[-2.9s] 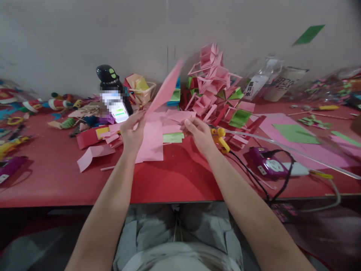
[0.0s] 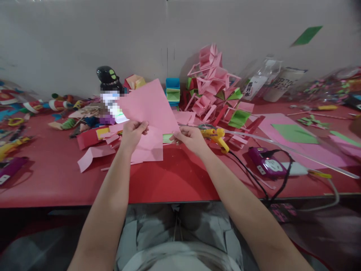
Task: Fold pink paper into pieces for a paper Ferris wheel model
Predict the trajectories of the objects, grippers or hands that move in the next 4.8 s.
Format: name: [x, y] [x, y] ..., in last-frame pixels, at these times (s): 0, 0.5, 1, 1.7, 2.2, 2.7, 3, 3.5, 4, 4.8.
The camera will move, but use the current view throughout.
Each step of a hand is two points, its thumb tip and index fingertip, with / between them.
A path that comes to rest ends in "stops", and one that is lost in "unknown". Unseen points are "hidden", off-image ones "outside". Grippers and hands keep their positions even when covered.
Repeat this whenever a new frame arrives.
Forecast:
pink paper sheet: [152, 108] [156, 107] [164, 122] [159, 110] [157, 104] [155, 104] [154, 107] [148, 110] [153, 114] [168, 130]
left hand: [148, 121]/[147, 127] [168, 132]/[168, 134] [166, 130]/[165, 132] [152, 123]/[151, 125] [149, 122]/[145, 124] [146, 120]/[141, 124] [141, 115]/[135, 124] [134, 114]/[129, 122] [129, 113]/[126, 117] [156, 123]/[152, 120]
right hand: [172, 131]/[172, 133] [172, 132]/[174, 135] [171, 133]/[173, 136] [169, 135]/[170, 138] [166, 138]/[168, 141] [164, 141]/[168, 144] [163, 143]/[167, 146] [163, 144]/[167, 147] [165, 148]/[166, 148] [176, 130]/[175, 127]

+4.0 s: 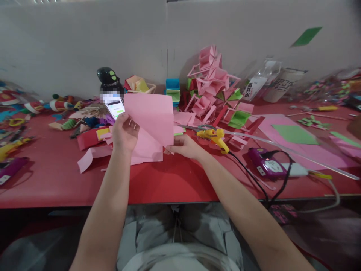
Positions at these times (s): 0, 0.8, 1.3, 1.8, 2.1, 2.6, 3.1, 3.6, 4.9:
pink paper sheet: [152, 115] [168, 131] [170, 138] [169, 147] [173, 154] [162, 127] [170, 135] [172, 138] [174, 133]
left hand: [129, 113]/[126, 118] [156, 124]/[152, 121] [150, 127]/[149, 127] [151, 130]/[150, 140] [170, 151]/[170, 148] [158, 129]/[154, 132] [168, 131]/[166, 128] [166, 130]/[166, 126] [167, 129]/[163, 134]
right hand: [165, 149]/[165, 148] [175, 131]/[175, 127] [177, 130]/[177, 129] [177, 136]/[176, 135] [174, 144]/[169, 137] [181, 126]/[182, 131] [172, 135]/[173, 136] [171, 137]/[170, 132] [175, 130]/[179, 137]

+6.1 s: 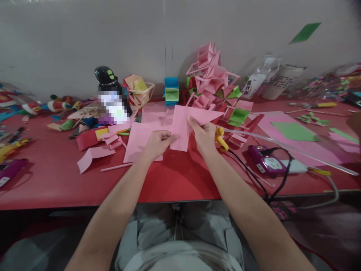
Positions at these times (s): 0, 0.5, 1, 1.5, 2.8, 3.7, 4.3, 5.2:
pink paper sheet: [185, 122] [186, 121] [181, 125] [175, 120] [172, 153] [169, 135] [174, 147] [157, 135]
right hand: [189, 117]/[188, 121] [190, 116]/[189, 121] [183, 121]/[183, 123] [179, 128]/[178, 126] [172, 139]/[169, 142] [182, 129]/[180, 130] [178, 135]/[177, 138] [180, 131]/[179, 130]

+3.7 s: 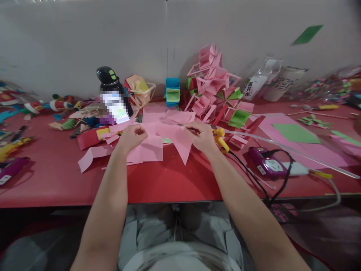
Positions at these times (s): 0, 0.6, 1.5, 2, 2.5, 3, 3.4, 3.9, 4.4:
pink paper sheet: [170, 135] [175, 148] [158, 135] [165, 143] stops
left hand: [146, 134]/[147, 136] [166, 132]/[166, 133] [143, 122]/[142, 121] [140, 121]/[128, 108] [140, 118]/[133, 109] [140, 121]/[133, 112] [138, 123]/[131, 115] [137, 119]/[132, 107] [137, 125]/[129, 115]
right hand: [183, 129]/[180, 131] [178, 136]/[178, 139] [181, 131]/[180, 131] [176, 139]/[174, 140] stops

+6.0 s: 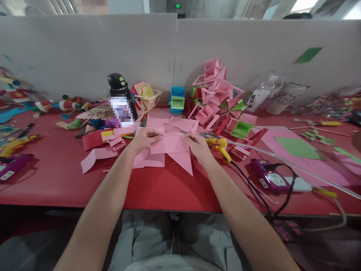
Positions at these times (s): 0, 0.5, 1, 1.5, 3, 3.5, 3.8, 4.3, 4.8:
pink paper sheet: [175, 146] [172, 157] [168, 140] [180, 135] [174, 159] [174, 161] [174, 162] [173, 162] [169, 129]
left hand: [163, 138]/[163, 137] [170, 149]/[168, 152] [166, 135]/[162, 139] [173, 140]/[172, 135] [170, 145]/[171, 146] [169, 146]/[167, 150] [170, 145]/[169, 149] [168, 146]/[167, 150] [157, 128]/[156, 128]
right hand: [183, 136]/[183, 140] [178, 140]/[185, 149] [183, 135]/[186, 129] [180, 134]/[184, 132] [178, 144]/[185, 147] [177, 143]/[177, 145] [177, 143]/[178, 145] [177, 144]/[177, 146] [187, 132]/[191, 126]

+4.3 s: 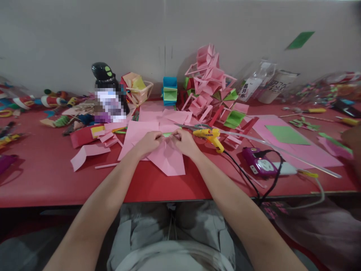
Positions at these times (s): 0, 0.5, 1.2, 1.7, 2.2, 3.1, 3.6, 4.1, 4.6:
pink paper sheet: [168, 154] [162, 121] [160, 140] [165, 146] stops
left hand: [162, 139]/[161, 143] [149, 120]/[148, 121] [152, 128]/[152, 133] [160, 140]/[165, 134] [161, 141]/[166, 135] [161, 141]/[166, 134] [161, 141]/[166, 134] [161, 142]/[167, 134] [159, 139]/[163, 131]
right hand: [171, 137]/[171, 139] [180, 123]/[183, 117] [175, 131]/[173, 134] [174, 142]/[172, 136] [177, 136]/[177, 141] [177, 136]/[177, 139] [176, 137]/[177, 140] [174, 135]/[180, 145] [174, 135]/[181, 140]

